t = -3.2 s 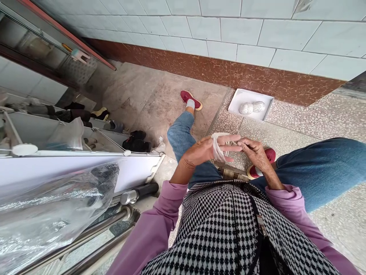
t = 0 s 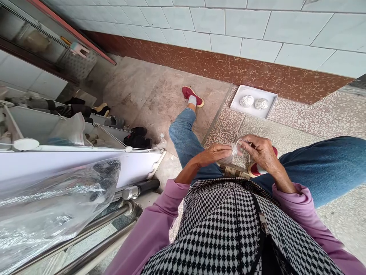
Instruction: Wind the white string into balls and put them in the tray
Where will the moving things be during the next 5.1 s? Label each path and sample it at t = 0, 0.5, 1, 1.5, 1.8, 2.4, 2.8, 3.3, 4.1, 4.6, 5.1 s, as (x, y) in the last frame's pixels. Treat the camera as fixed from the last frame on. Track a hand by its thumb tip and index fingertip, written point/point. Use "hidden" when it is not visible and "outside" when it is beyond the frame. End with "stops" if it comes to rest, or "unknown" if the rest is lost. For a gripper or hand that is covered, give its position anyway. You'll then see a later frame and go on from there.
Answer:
white string bundle: (235, 149) (224, 146) (206, 116) (233, 150) (235, 152) (235, 157) (235, 149) (233, 144) (240, 141) (236, 142) (232, 142)
right hand: (238, 142)/(238, 148) (235, 144)/(232, 150) (228, 164)/(225, 167) (243, 142)/(243, 149) (240, 144)/(240, 151) (236, 153)/(224, 149) (240, 151)/(238, 151) (238, 144)/(237, 136) (252, 133)/(250, 127) (241, 144)/(236, 123) (236, 150)/(233, 137)

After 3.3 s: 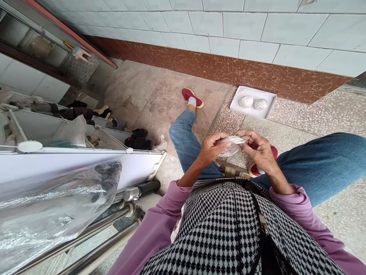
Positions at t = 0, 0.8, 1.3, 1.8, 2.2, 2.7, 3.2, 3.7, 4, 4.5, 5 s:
white string bundle: (232, 144) (239, 141) (235, 141) (231, 141) (240, 134) (235, 138) stops
left hand: (233, 144)/(230, 143) (236, 145)/(233, 145) (237, 154)/(234, 151) (220, 138)/(220, 138) (234, 141)/(229, 144) (226, 139)/(223, 140) (224, 134)/(224, 135) (228, 140)/(228, 141) (230, 140)/(230, 141) (231, 140)/(227, 140) (225, 135)/(221, 135)
right hand: (237, 144)/(236, 135) (251, 132)/(249, 127) (240, 144)/(235, 123) (235, 150)/(232, 137) (247, 139)/(245, 119) (243, 142)/(240, 129) (235, 141)/(237, 140) (235, 142)/(238, 141) (236, 141)/(239, 140) (238, 141)/(240, 133) (243, 138)/(242, 134)

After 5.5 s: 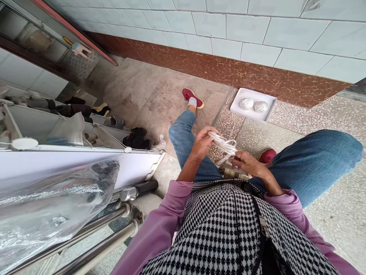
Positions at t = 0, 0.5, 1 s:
white string bundle: (224, 144) (209, 135) (214, 146)
left hand: (216, 133)/(213, 133) (203, 119)/(200, 120) (223, 132)/(220, 128)
right hand: (230, 159)/(228, 161) (217, 154)/(212, 143) unknown

